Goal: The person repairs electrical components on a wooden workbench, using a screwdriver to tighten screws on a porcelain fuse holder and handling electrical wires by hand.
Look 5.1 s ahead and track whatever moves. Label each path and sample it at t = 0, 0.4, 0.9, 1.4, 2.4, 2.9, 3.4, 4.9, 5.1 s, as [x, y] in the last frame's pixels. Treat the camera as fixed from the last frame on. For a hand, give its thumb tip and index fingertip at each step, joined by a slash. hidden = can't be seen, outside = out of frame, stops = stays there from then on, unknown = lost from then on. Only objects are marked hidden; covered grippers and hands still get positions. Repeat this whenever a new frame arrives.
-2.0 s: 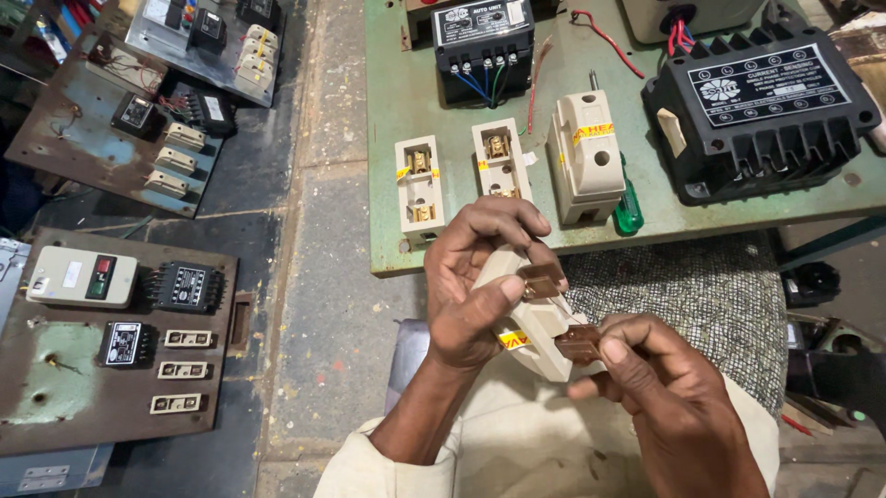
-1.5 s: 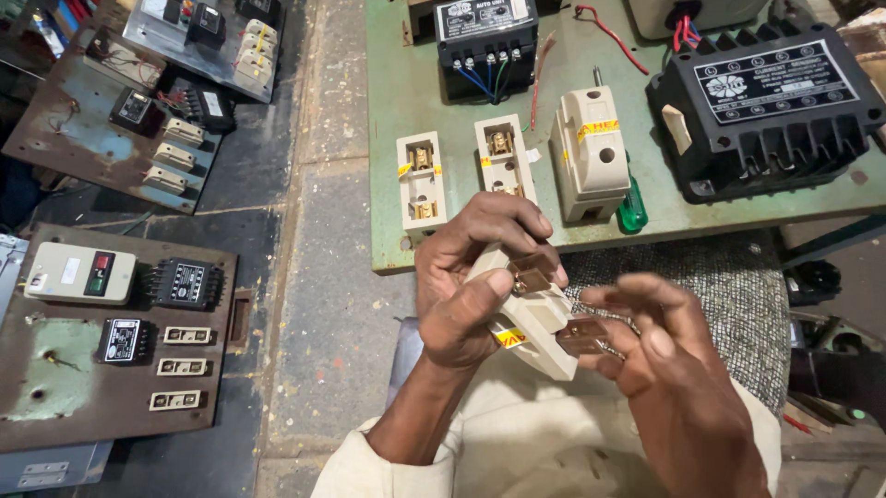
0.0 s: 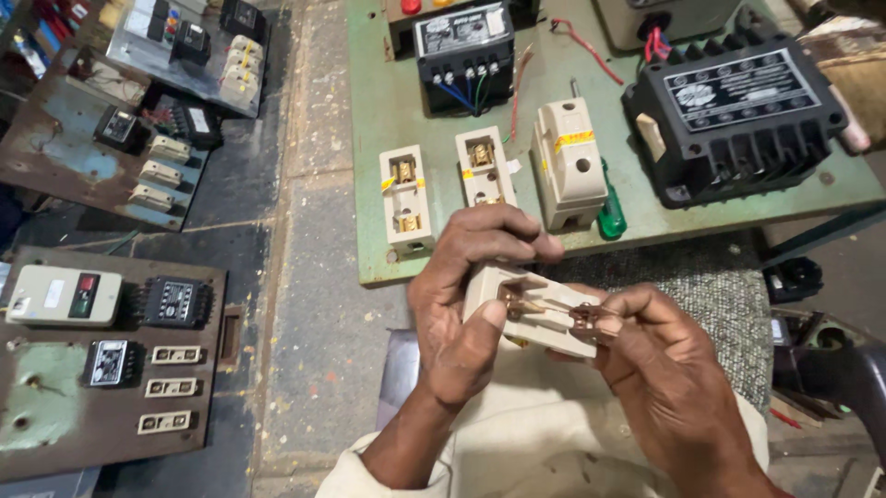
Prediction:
white porcelain fuse carrier: [534, 311] [599, 333] [594, 353] [589, 349] [539, 311] [552, 319] [549, 318] [531, 304] [532, 305]
thin copper fuse wire: [556, 304] [605, 333] hidden hidden [567, 377] [564, 328] hidden [541, 318] [543, 320]
left hand: [502, 304]/[525, 254] [566, 331]/[594, 262] [623, 384]/[627, 282] [617, 381]/[610, 295] [548, 278]/[555, 260] [562, 293]/[573, 268] [575, 335]/[575, 254] [541, 287]/[539, 245] [548, 289]/[544, 249]
right hand: [614, 321]/[600, 323] [663, 311]/[654, 303] [646, 310]/[632, 305] [635, 308]/[624, 298] [641, 385]/[642, 395] [644, 249]/[633, 265] [600, 230]/[591, 247] [557, 370]/[550, 322] [561, 372]/[547, 329]

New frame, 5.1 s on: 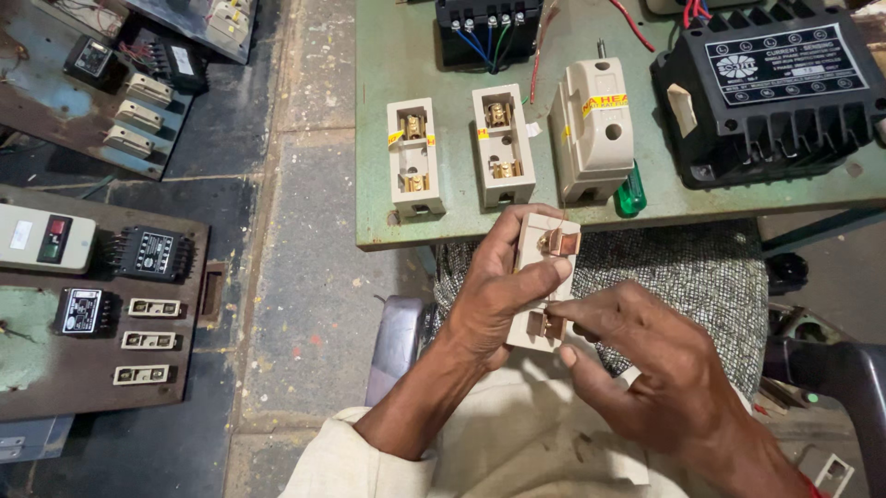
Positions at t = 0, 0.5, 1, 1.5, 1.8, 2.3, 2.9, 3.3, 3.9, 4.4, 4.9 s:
white porcelain fuse carrier: [543, 282] [554, 302] [551, 302] [550, 301] [557, 305] [582, 321] [571, 293] [568, 291] [556, 265] [534, 245] [468, 219]
green-handled screwdriver with yellow shaft: [629, 183] [629, 183] [629, 183] [629, 183] [629, 183] [629, 183] [629, 183] [629, 183] [629, 183] [676, 139] [637, 264]
thin copper fuse wire: [554, 299] [592, 252] [585, 264] [573, 253] [576, 252] [582, 249] [590, 244] [588, 256] [550, 230] [519, 211] [449, 187]
left hand: [563, 266]/[560, 224] [579, 296]/[583, 251] [576, 294]/[583, 248] [560, 287]/[580, 246] [564, 285]/[586, 241] [576, 312]/[594, 238] [568, 294]/[567, 235] [580, 296]/[567, 243] [561, 273]/[535, 230] [541, 250]/[507, 215] [477, 220]/[433, 191]
right hand: [568, 353]/[558, 308] [616, 263]/[617, 209] [616, 255]/[608, 252] [586, 233]/[584, 224] [587, 228]/[582, 229] [582, 227]/[580, 227] [611, 251]/[615, 248] [605, 266]/[609, 261] [652, 195]/[664, 178] [726, 178]/[714, 181] [680, 294]/[687, 263]

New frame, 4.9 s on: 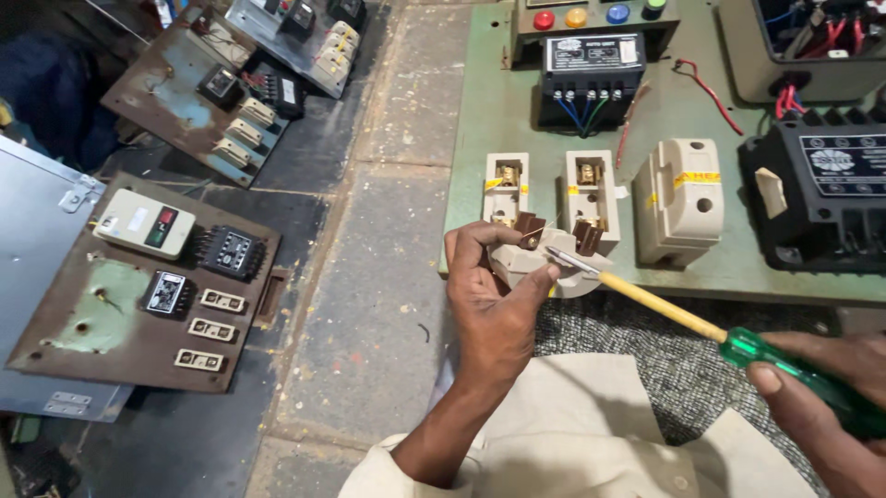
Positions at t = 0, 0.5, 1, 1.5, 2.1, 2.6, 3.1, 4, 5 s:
white porcelain fuse carrier: [551, 266] [543, 259] [542, 259] [537, 268] [542, 267] [588, 290] [608, 314] [609, 331] [618, 336]
green-handled screwdriver with yellow shaft: [713, 333] [693, 329] [697, 331] [700, 346] [692, 351] [761, 238] [707, 258] stops
thin copper fuse wire: [537, 234] [529, 229] [528, 233] hidden hidden [575, 263] [611, 281] [627, 294] [635, 299]
left hand: [559, 268]/[522, 236] [548, 268]/[515, 237] [547, 269]/[514, 238] [548, 279]/[524, 247] [551, 285]/[527, 252] [594, 302]/[561, 261] [624, 328]/[594, 277] [633, 345]/[613, 294] [637, 348]/[626, 296]
right hand: [754, 371]/[763, 341] [726, 375]/[740, 339] [720, 375]/[739, 336] [720, 381]/[757, 326] [709, 384]/[730, 333] [773, 260]/[782, 236] [673, 304]/[688, 259] [653, 307]/[669, 289] [652, 311]/[667, 287]

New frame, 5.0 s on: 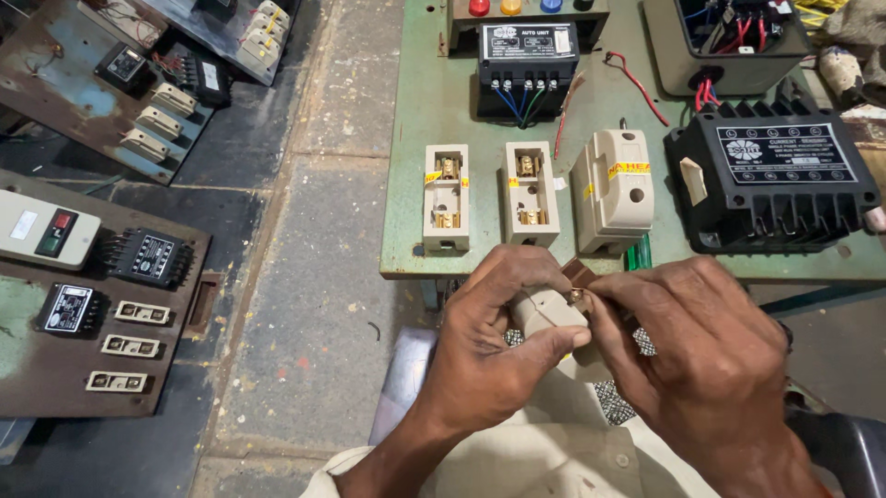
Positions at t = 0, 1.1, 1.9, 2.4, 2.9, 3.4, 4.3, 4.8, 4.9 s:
white porcelain fuse carrier: [562, 329] [564, 345] [557, 326] [570, 299] [508, 266] [483, 256] stops
green-handled screwdriver with yellow shaft: [640, 245] [640, 245] [640, 245] [688, 240] [715, 238] [629, 326] [623, 327] [635, 331] [636, 326]
left hand: [581, 339]/[569, 289] [585, 358]/[573, 298] [579, 350]/[568, 305] [562, 309]/[541, 268] [510, 285]/[477, 246] [490, 269]/[453, 241] [488, 272]/[455, 244] [494, 277]/[463, 246] [494, 279]/[464, 249]
right hand: [594, 302]/[607, 279] [593, 304]/[595, 286] [601, 289]/[611, 275] [654, 250]/[674, 210] [680, 285]/[698, 269] [639, 360]/[660, 327] [635, 356]/[676, 320] [649, 371]/[674, 335] [658, 379]/[665, 343]

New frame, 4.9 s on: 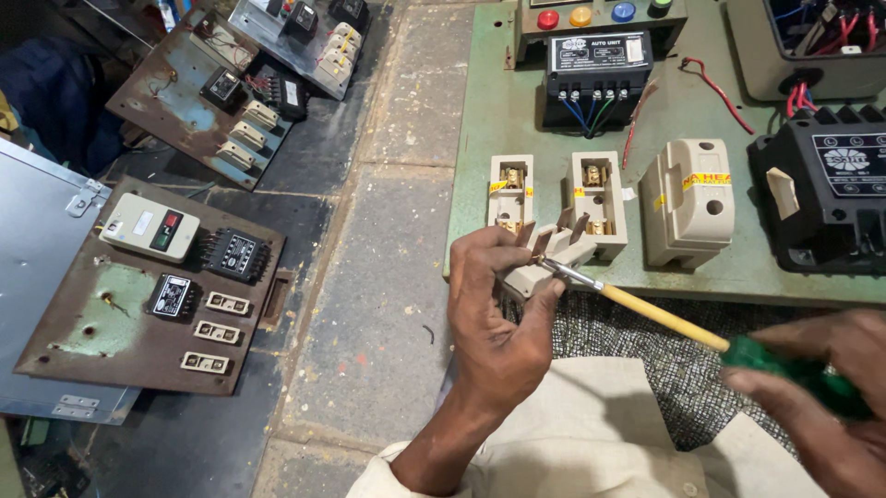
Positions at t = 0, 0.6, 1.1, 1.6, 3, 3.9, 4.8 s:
white porcelain fuse carrier: [545, 263] [549, 265] [545, 264] [546, 265] [546, 279] [584, 285] [653, 347]
green-handled screwdriver with yellow shaft: [712, 340] [703, 349] [697, 344] [683, 355] [660, 359] [795, 236] [724, 249]
left hand: [555, 286]/[525, 255] [559, 287]/[530, 255] [552, 287]/[527, 252] [551, 288]/[531, 255] [553, 292]/[542, 262] [592, 290]/[561, 245] [685, 364]/[673, 284]
right hand: [737, 400]/[746, 361] [714, 405]/[747, 352] [714, 382]/[731, 349] [710, 388]/[716, 360] [696, 408]/[671, 361] [816, 292]/[829, 257] [707, 319]/[704, 294]

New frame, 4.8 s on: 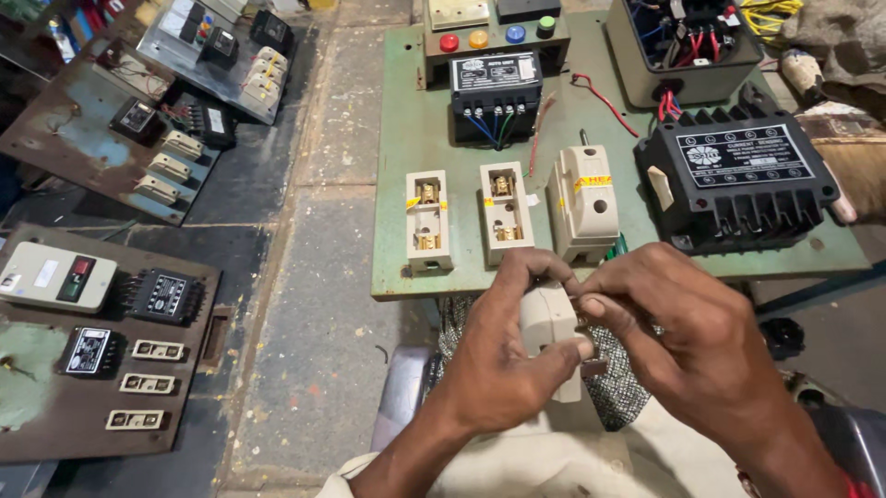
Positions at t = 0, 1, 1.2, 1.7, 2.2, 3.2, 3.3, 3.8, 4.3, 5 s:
white porcelain fuse carrier: [552, 336] [559, 335] [556, 333] [473, 227] [503, 195] [513, 185] [517, 182] [518, 195] [518, 204] [520, 195]
left hand: [579, 348]/[564, 278] [584, 364]/[571, 290] [569, 369]/[560, 297] [500, 198]/[460, 160] [528, 160]/[501, 153] [492, 143]/[506, 141] [500, 133]/[511, 139] [533, 152]/[524, 148] [538, 152]/[528, 141] [550, 127]/[528, 153]
right hand: [594, 305]/[588, 284] [613, 340]/[604, 305] [617, 348]/[609, 317] [583, 301]/[592, 291] [578, 306]/[589, 295] [519, 228]/[534, 188] [524, 227]/[534, 199] [567, 243]/[619, 186] [556, 236]/[613, 149] [564, 212]/[624, 133]

